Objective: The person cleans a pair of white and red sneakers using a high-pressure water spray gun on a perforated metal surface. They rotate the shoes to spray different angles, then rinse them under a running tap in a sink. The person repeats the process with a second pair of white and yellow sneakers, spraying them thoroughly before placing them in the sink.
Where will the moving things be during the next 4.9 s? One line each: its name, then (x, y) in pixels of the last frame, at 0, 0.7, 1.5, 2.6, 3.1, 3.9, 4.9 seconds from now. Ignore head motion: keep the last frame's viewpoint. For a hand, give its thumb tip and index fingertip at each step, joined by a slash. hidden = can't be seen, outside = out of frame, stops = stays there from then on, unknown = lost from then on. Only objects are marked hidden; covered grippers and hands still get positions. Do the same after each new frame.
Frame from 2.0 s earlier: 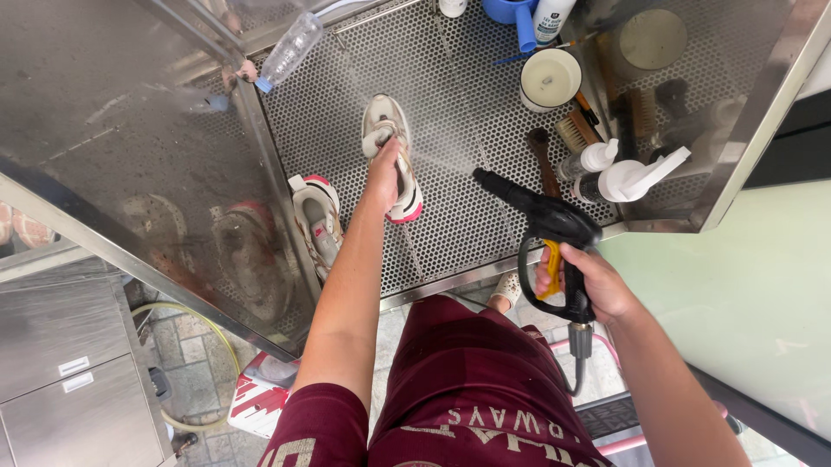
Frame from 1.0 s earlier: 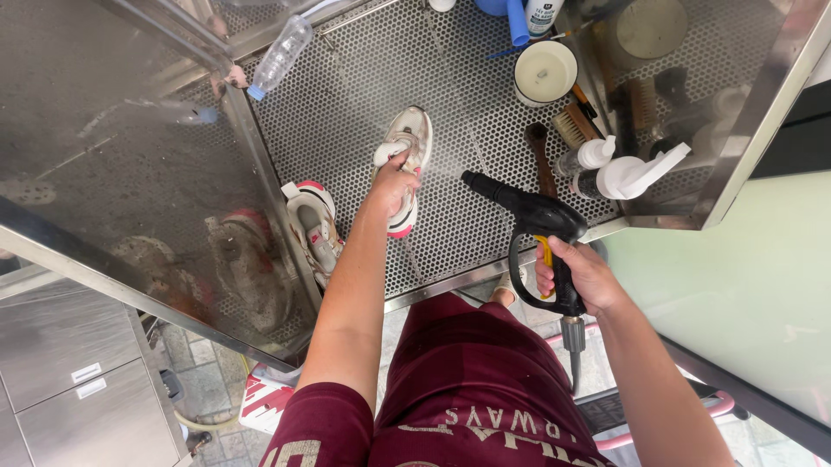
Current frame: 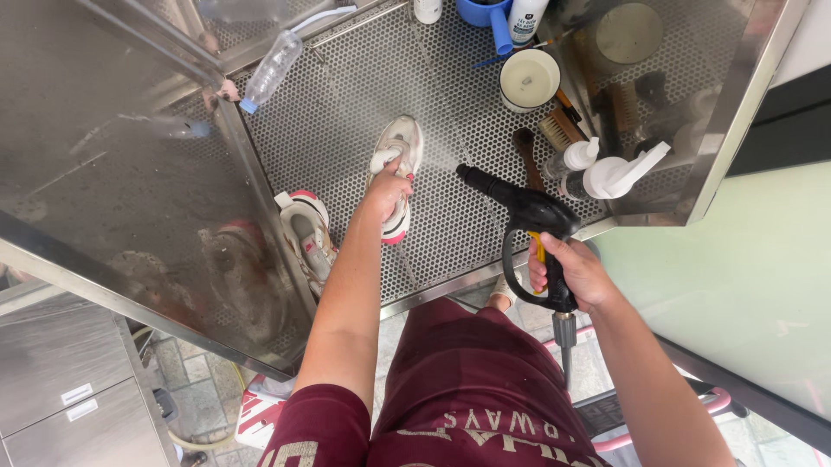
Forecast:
white and red sneaker: (396, 176) (397, 177) (403, 172) (408, 185) (420, 171) (422, 171) (428, 170)
black spray gun with yellow trigger: (539, 214) (537, 214) (542, 235) (540, 232) (543, 239) (534, 228) (535, 222)
left hand: (409, 190)/(405, 155) (409, 189)/(406, 156) (401, 175)/(383, 173) (420, 162)/(423, 178) (424, 171)/(425, 159) (427, 175)/(431, 164) (429, 172)/(435, 160)
right hand: (545, 233)/(533, 251) (544, 234)/(530, 253) (543, 257)/(526, 260) (542, 255)/(528, 260) (538, 261)/(530, 272) (525, 248)/(529, 274) (525, 242)/(526, 261)

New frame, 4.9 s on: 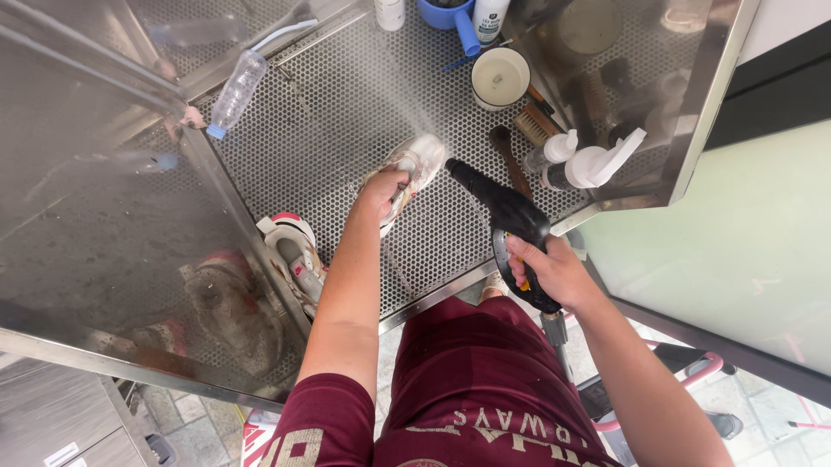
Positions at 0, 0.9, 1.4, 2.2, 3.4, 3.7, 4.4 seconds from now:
white and red sneaker: (406, 178) (407, 178) (388, 166) (380, 155) stops
black spray gun with yellow trigger: (518, 219) (513, 216) (533, 237) (534, 263) (513, 250) stops
left hand: (408, 179)/(412, 167) (409, 178)/(412, 165) (418, 185)/(408, 172) (392, 163)/(397, 167) (392, 172)/(401, 171) stops
right hand: (510, 240)/(514, 259) (506, 236)/(512, 256) (535, 269)/(522, 268) (526, 290)/(538, 310) (502, 278)/(523, 299) stops

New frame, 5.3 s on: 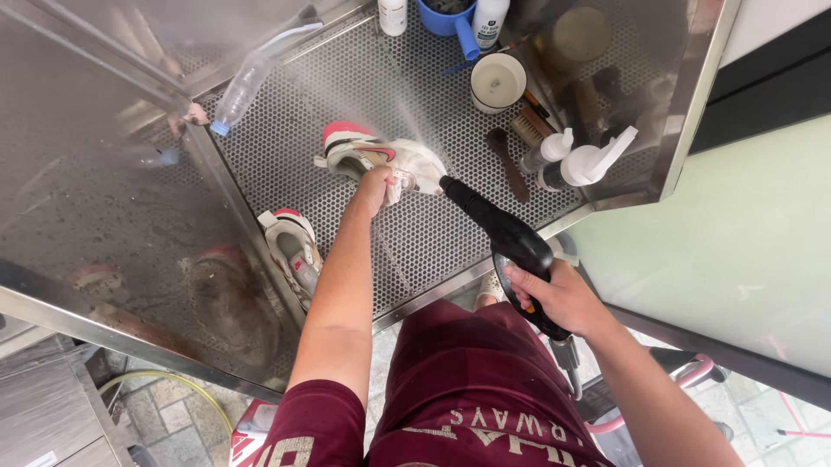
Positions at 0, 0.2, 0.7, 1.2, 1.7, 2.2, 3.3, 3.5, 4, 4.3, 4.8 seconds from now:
black spray gun with yellow trigger: (519, 245) (522, 247) (525, 239) (536, 261) (536, 247) (521, 238) (532, 237) (534, 236) (529, 223) stops
left hand: (391, 177)/(402, 173) (392, 178)/(402, 174) (389, 178)/(399, 178) (368, 152)/(372, 151) (380, 146)/(387, 146) (368, 153)/(382, 151) (385, 165)/(379, 157) (385, 157)/(385, 151) (392, 164)/(387, 151) stops
right hand: (509, 269)/(525, 293) (510, 269)/(523, 290) (515, 264)/(527, 286) (529, 283)/(533, 307) (527, 269)/(531, 290) (511, 264)/(523, 283) (526, 265)/(521, 270) (528, 258)/(522, 268) (519, 244)/(524, 263) (516, 240)/(527, 265) (513, 240)/(523, 261)

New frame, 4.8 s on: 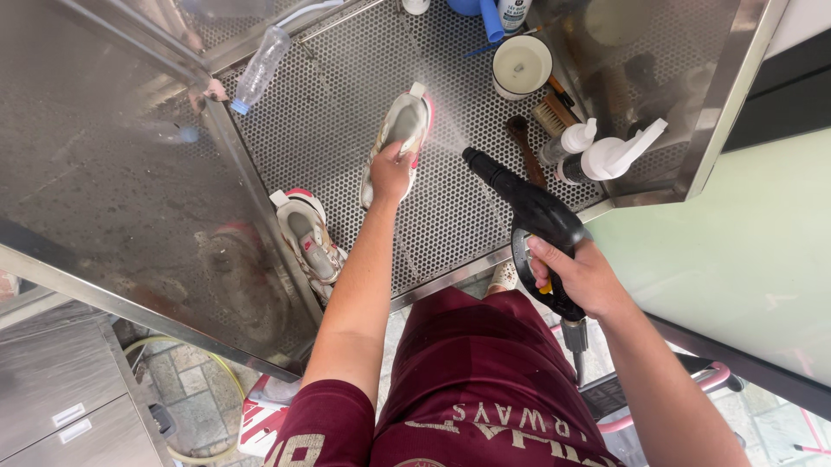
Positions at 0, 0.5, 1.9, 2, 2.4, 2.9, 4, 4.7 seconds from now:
white and red sneaker: (397, 145) (399, 146) (411, 165) (411, 163) (370, 129) (390, 132) stops
black spray gun with yellow trigger: (547, 218) (553, 208) (544, 224) (545, 224) (558, 231) (537, 228) (525, 221) (531, 224)
left hand: (411, 154)/(406, 141) (412, 154)/(405, 141) (405, 179)/(384, 149) (399, 164)/(397, 155) (383, 153)/(375, 117) (389, 167)/(388, 124) (388, 170)/(390, 131) (386, 158)/(380, 124)
right hand: (531, 239)/(539, 261) (538, 234)/(541, 251) (535, 259)/(529, 251) (535, 263)/(528, 253) (546, 262)/(542, 265) (525, 256)/(538, 277) (512, 245)/(524, 265) (518, 249)/(522, 262)

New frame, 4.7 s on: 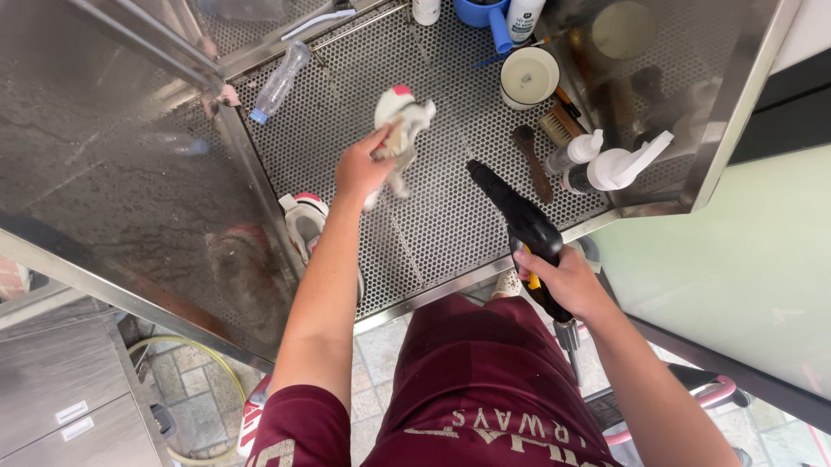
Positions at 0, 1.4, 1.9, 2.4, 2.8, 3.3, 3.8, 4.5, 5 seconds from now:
black spray gun with yellow trigger: (534, 231) (544, 260) (545, 261) (544, 259) (543, 259) (546, 256) (548, 255) (536, 267) (534, 268)
left hand: (391, 162)/(386, 128) (430, 178)/(422, 148) (402, 131)/(408, 133) (400, 132)/(402, 134) (401, 134)/(402, 136) (395, 140)/(403, 145) (391, 149)/(396, 153) (398, 132)/(408, 139) (401, 132)/(406, 139)
right hand: (520, 255)/(524, 269) (528, 286)/(533, 294) (531, 288)/(537, 295) (529, 285)/(537, 294) (527, 286)/(536, 296) (530, 285)/(538, 294) (531, 285)/(541, 294) (522, 293)/(528, 301) (520, 297)/(531, 305)

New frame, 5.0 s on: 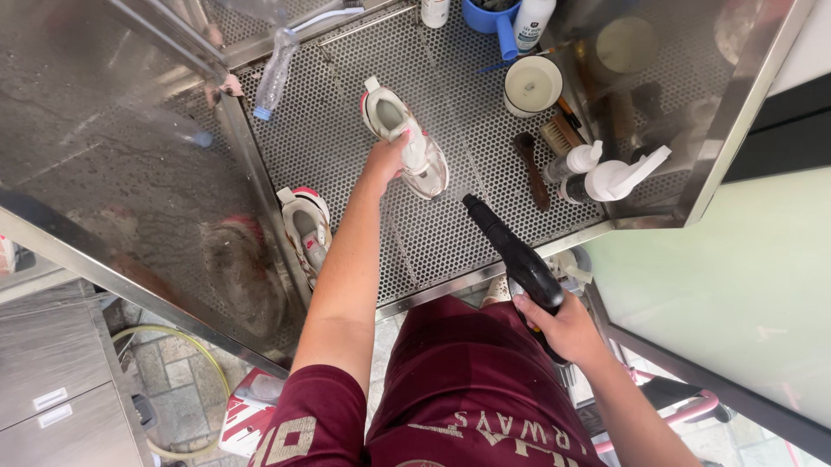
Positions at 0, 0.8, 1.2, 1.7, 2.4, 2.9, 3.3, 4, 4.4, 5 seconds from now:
white and red sneaker: (405, 140) (405, 139) (399, 134) (409, 147) (410, 146) (408, 146) (415, 142) (428, 181) (427, 173) (399, 159)
black spray gun with yellow trigger: (532, 274) (534, 278) (543, 278) (538, 266) (549, 265) (553, 262) (543, 276) (559, 271) (561, 259) (561, 245)
left hand: (406, 134)/(410, 141) (410, 133)/(410, 139) (392, 141)/(397, 134) (414, 156)/(419, 150) (419, 171)/(415, 146) (431, 169)/(421, 148) (424, 146)/(406, 132) (431, 151)/(433, 174) (430, 178)/(433, 157) (406, 147)/(398, 140)
right hand: (518, 301)/(527, 310) (520, 309)/(527, 317) (527, 305)/(530, 307) (522, 294)/(528, 301) (530, 290)/(536, 299) (534, 289)/(537, 294) (529, 302)/(537, 308) (542, 293)/(548, 300) (544, 281)/(546, 291) (545, 267)/(545, 279)

